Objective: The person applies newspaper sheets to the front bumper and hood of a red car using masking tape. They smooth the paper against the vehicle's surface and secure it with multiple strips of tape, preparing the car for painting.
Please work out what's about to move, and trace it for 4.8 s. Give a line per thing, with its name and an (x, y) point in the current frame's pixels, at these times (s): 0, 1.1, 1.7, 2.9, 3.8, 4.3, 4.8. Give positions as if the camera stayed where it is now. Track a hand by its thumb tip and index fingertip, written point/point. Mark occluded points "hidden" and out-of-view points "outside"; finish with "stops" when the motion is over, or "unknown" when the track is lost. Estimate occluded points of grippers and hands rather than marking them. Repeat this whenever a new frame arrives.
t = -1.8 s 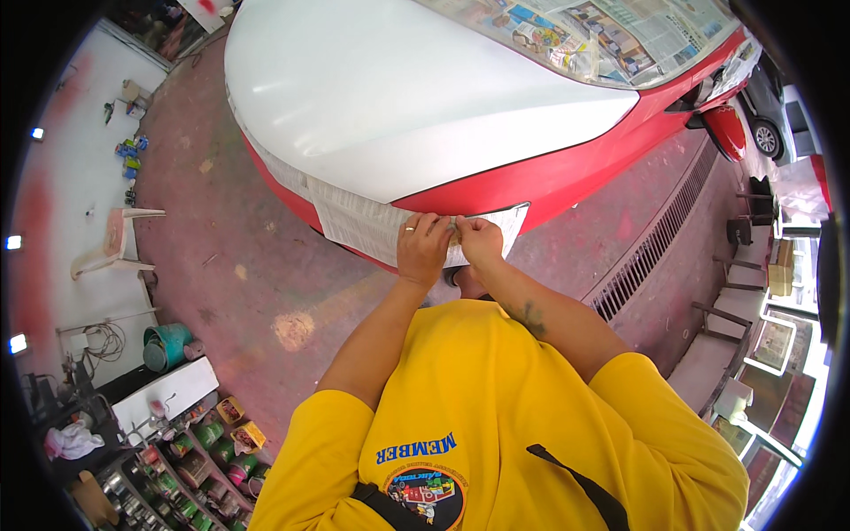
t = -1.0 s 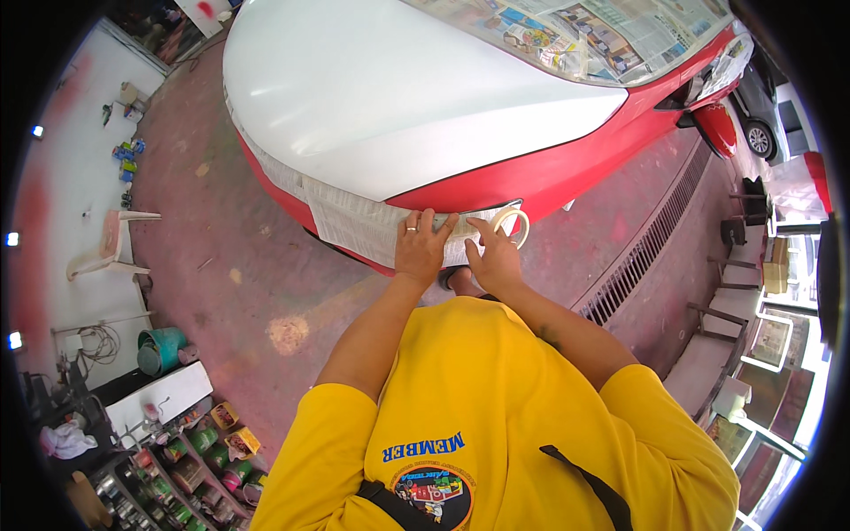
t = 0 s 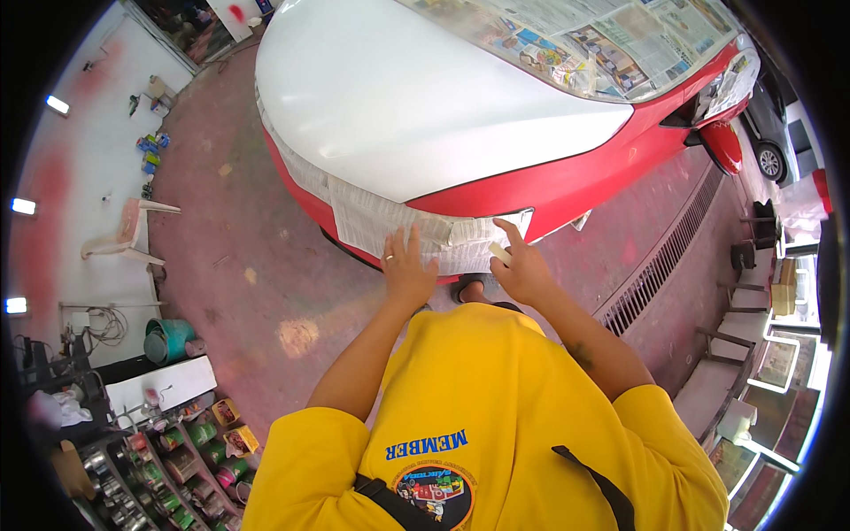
roll of masking tape: (501, 254) (484, 285) (488, 283) hidden hidden (557, 292) (560, 322)
left hand: (436, 264)/(419, 228) (487, 297)/(477, 274) (477, 277)/(476, 268) (439, 226)/(432, 228) (470, 261)/(467, 225) (464, 270)/(463, 227) (466, 271)/(470, 230)
right hand: (498, 265)/(496, 219) (491, 302)/(490, 239) (495, 297)/(484, 236) (480, 243)/(456, 232) (491, 242)/(484, 236) (558, 286)/(556, 281) (565, 312)/(565, 303)

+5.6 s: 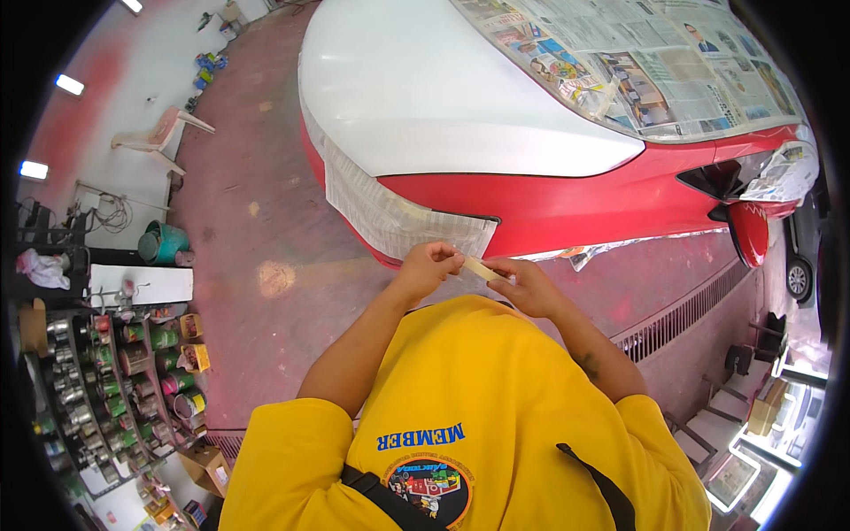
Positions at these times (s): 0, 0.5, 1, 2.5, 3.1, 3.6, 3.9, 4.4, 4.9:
roll of masking tape: (493, 276) (514, 252) (508, 251) (508, 249) (508, 247) (503, 244) (507, 244) hidden hidden
left hand: (464, 260)/(461, 257) (428, 218)/(426, 220) (425, 212)/(420, 212) (438, 232)/(434, 215) (440, 240)/(437, 215) (467, 249)/(455, 217) (487, 252)/(487, 219) (481, 260)/(485, 221) (440, 250)/(435, 213)
right hand: (490, 284)/(482, 267) (503, 237)/(495, 231) (495, 228)/(488, 225) (498, 229)/(491, 224) (501, 230)/(493, 223) (500, 235)/(491, 223) (502, 229)/(498, 223) (538, 257)/(537, 254) (591, 352)/(594, 352)

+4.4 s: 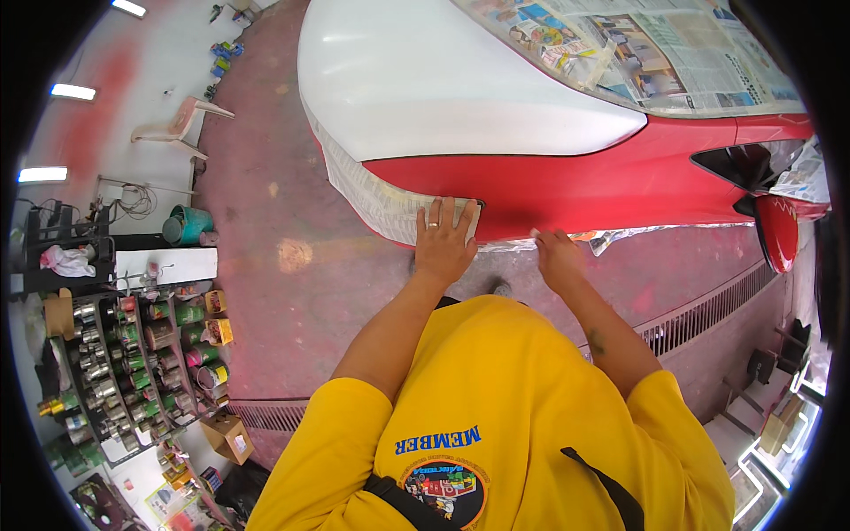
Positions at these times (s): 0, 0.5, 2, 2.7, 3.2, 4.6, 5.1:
roll of masking tape: hidden hidden hidden hidden hidden (228, 333) (234, 372)
left hand: (472, 243)/(473, 202) (430, 232)/(420, 195) (411, 233)/(424, 192) (255, 285)/(260, 271) (262, 275)/(270, 259) (229, 261)/(231, 258) (249, 246)/(252, 242)
right hand: (534, 240)/(534, 237) (600, 344)/(602, 343) (447, 403)/(470, 399) (377, 394)/(377, 395) (334, 415)/(334, 415) (213, 342)/(223, 345) (215, 377)/(225, 377)

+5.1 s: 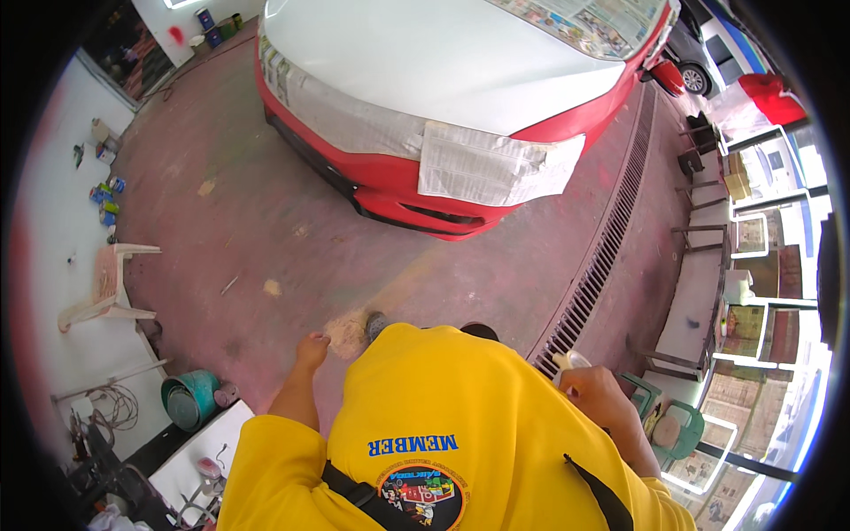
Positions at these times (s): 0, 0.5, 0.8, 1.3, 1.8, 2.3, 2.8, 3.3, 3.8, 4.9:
roll of masking tape: (574, 365) (630, 274) (600, 196) (582, 181) (587, 167) (602, 155) (596, 135) (602, 135) (600, 144) (589, 136)
newspaper sheet with black text: (497, 169) (497, 169) (497, 169) (516, 175) (509, 164) (501, 156) (491, 150) (499, 137) (503, 147) (492, 143)
left hand: (328, 339)/(321, 336) (459, 274)/(451, 275) (506, 227)/(496, 232) (521, 209)/(516, 199) (524, 205)/(509, 189) (526, 201)/(522, 191) (545, 221)/(549, 222) (522, 186)/(535, 185) (532, 183)/(542, 180) (524, 179)/(531, 178)
right hand: (556, 403)/(554, 397) (622, 290)/(622, 285) (583, 205)/(583, 199) (576, 197)/(577, 196) (571, 187)/(573, 182) (569, 173)/(577, 165) (563, 148)/(573, 149) (567, 149)/(577, 148) (568, 150)/(578, 148) (569, 144)/(571, 145)

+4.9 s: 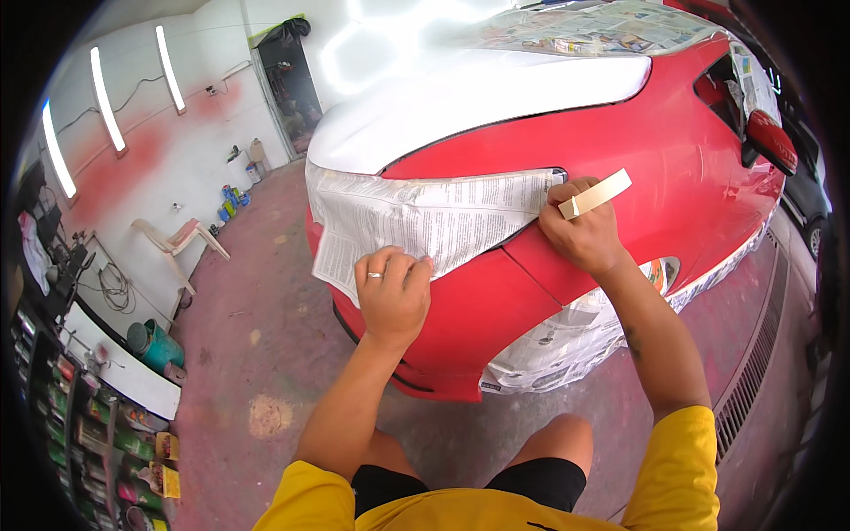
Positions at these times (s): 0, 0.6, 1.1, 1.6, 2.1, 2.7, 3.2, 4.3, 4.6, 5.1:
roll of masking tape: (595, 195) (602, 194) (602, 193) (588, 214) (574, 218) (557, 220) (551, 219) (536, 215) (558, 225) (610, 234)
left hand: (422, 269)/(426, 263) (420, 263)/(426, 250) (418, 267)/(421, 272) (416, 274)/(427, 259) (418, 263)/(419, 275) (426, 266)/(426, 275) (430, 268)/(439, 260) (423, 270)/(439, 258) (426, 286)/(436, 262) (444, 298)/(438, 264)
right hand: (551, 218)/(549, 214) (549, 213)/(551, 214) (550, 212)/(550, 213) (532, 239)/(520, 229) (520, 246)/(507, 238) (509, 250)/(499, 245) (511, 253)/(504, 247) (513, 253)/(483, 244) (521, 258)/(493, 245) (550, 248)/(537, 218)

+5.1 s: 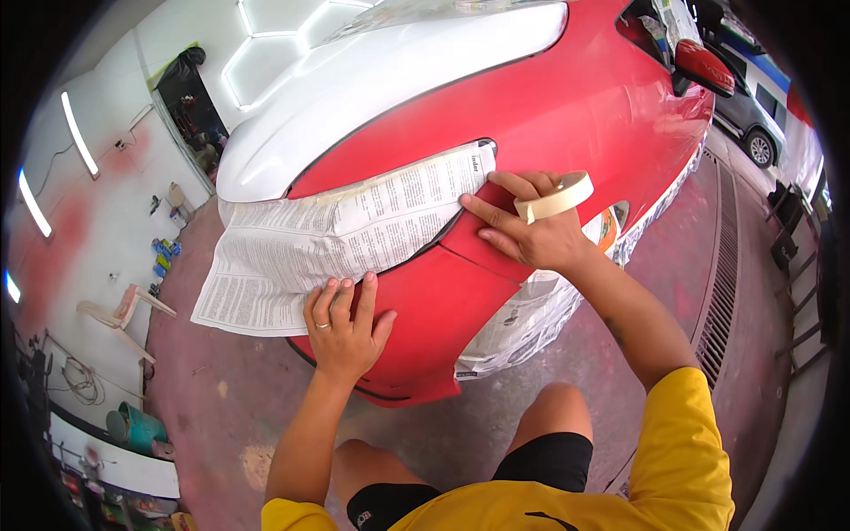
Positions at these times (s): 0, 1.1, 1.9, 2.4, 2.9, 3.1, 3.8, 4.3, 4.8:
roll of masking tape: (554, 198) (508, 139) (560, 132) (522, 140) (482, 124) (493, 122) (535, 138) (565, 148) (557, 191)
right hand: (489, 227)/(467, 200) (487, 184)/(470, 178) (516, 175)/(493, 161) (500, 181)/(476, 172) (477, 177)/(471, 169) (478, 176)/(473, 169) (504, 186)/(484, 170) (472, 185)/(488, 161) (463, 203)/(487, 165)

